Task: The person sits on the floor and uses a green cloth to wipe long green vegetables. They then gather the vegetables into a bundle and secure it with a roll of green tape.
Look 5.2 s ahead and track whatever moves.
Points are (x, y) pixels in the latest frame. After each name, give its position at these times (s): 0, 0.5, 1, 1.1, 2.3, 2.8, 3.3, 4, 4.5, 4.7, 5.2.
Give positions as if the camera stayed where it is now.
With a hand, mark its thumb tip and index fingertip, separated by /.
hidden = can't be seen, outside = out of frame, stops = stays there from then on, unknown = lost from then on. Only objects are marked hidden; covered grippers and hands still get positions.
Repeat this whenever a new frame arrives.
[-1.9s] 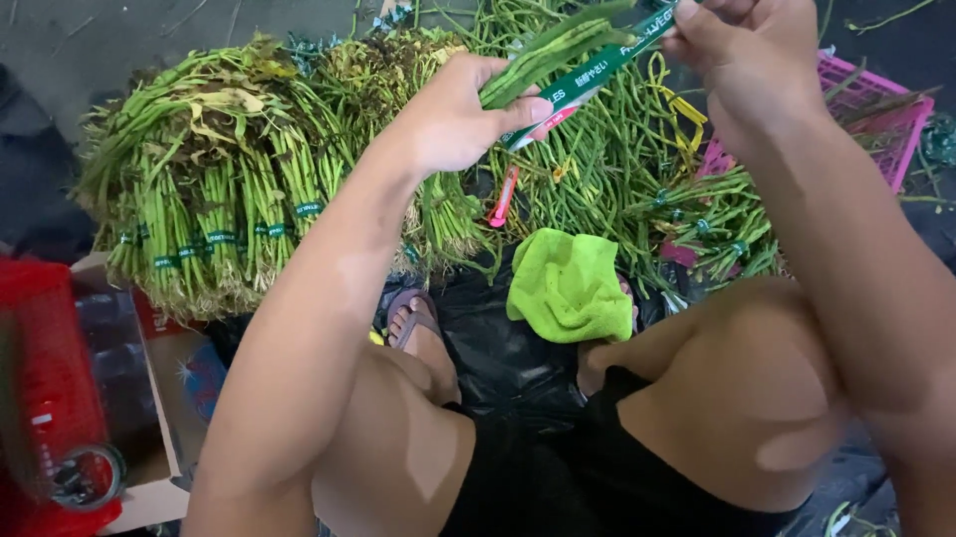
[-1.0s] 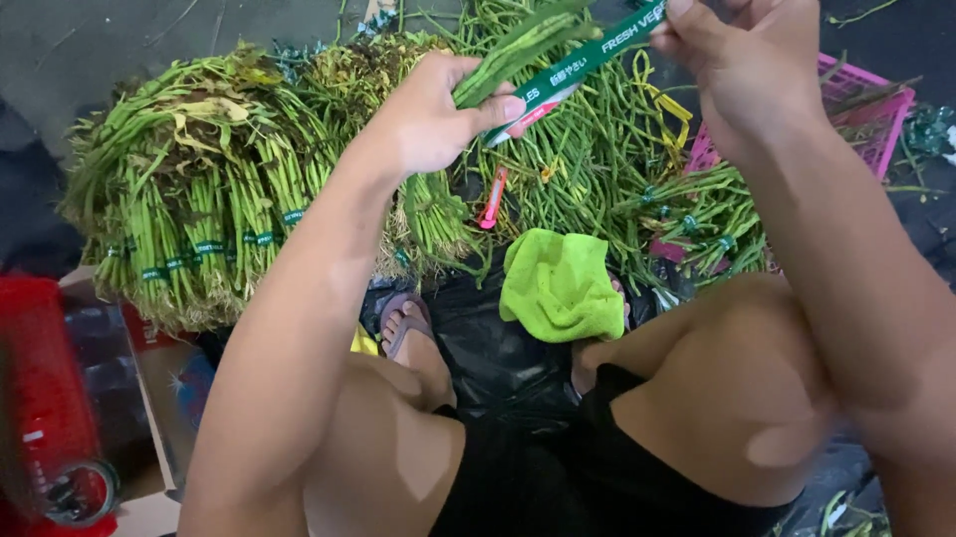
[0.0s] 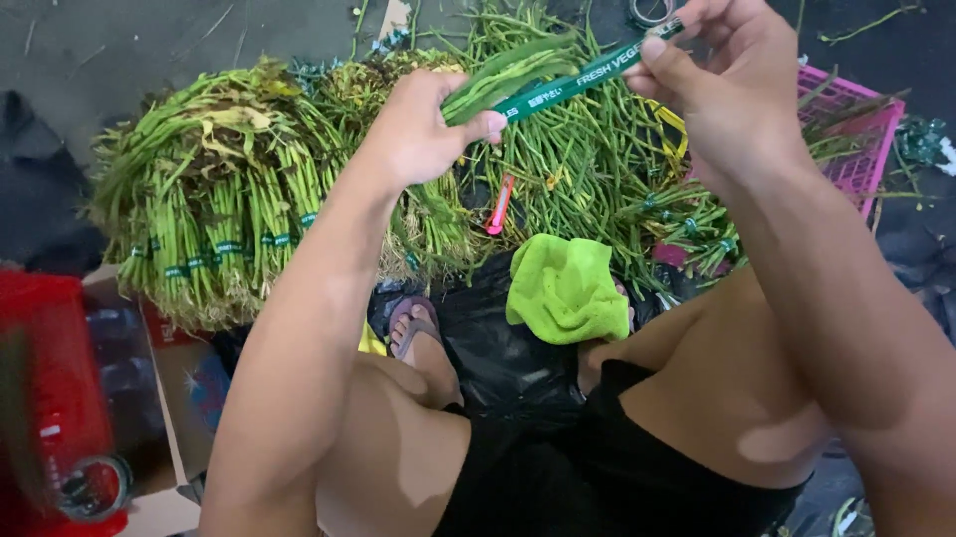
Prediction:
bundle of long green beans: (478, 92) (493, 90) (508, 76) (507, 97) (602, 139) (617, 133) (624, 114) (524, 69) (529, 78) (529, 77) (521, 131)
roll of green printed tape: (500, 115) (517, 104) (539, 91) (536, 110) hidden hidden hidden (527, 188) (537, 201) (524, 199) (538, 194)
left hand: (497, 129)/(491, 126) (505, 118)/(497, 100) (523, 99)/(516, 85) (521, 117)/(515, 118) (584, 171)/(572, 197) (625, 172)/(604, 180) (607, 128)/(597, 171) (503, 46)/(487, 116) (514, 59)/(496, 121) (515, 60)/(495, 122) (552, 108)/(551, 137)
right hand: (656, 49)/(685, 29) (674, 39)/(696, 25) (700, 41)/(735, 36) (686, 47)/(708, 29) (583, 109)/(547, 85) (644, 59)/(628, 61) (672, 39)/(655, 54) (561, 176)/(551, 149) (560, 192)/(567, 169) (549, 195)/(556, 173) (566, 170)/(577, 134)

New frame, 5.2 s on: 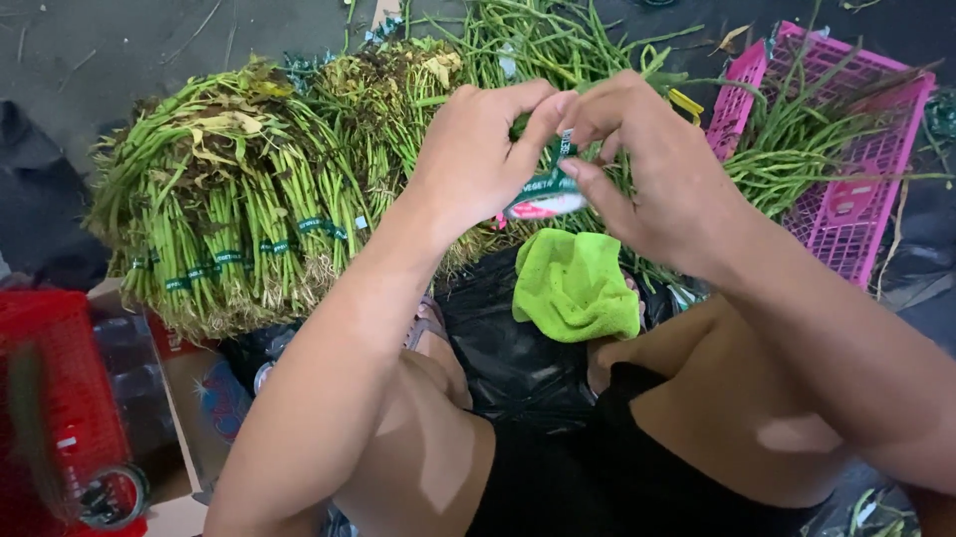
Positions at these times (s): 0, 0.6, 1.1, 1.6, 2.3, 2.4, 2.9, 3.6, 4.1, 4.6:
bundle of long green beans: (523, 127) (535, 140) (539, 140) (547, 140) (591, 131) (591, 131) (593, 133) (591, 166) (595, 173) (590, 165)
roll of green printed tape: (544, 195) (555, 220) (556, 188) (567, 196) (569, 193) (572, 187) (573, 212) (572, 228) (577, 231) (560, 205)
left hand: (555, 102)/(557, 131) (563, 120)/(569, 138) (567, 119)/(564, 147) (561, 123)/(557, 148) (574, 129)/(570, 152) (575, 130)/(571, 152) (572, 141)/(566, 166) (566, 166)/(559, 179) (570, 166)/(560, 185) (570, 162)/(589, 147)
right hand: (573, 167)/(583, 129) (587, 148)/(588, 101) (588, 131)/(602, 75) (593, 126)/(609, 69) (608, 108)/(631, 52) (609, 106)/(634, 48) (616, 99)/(637, 41) (596, 135)/(586, 87) (594, 143)/(565, 102) (589, 133)/(572, 90)

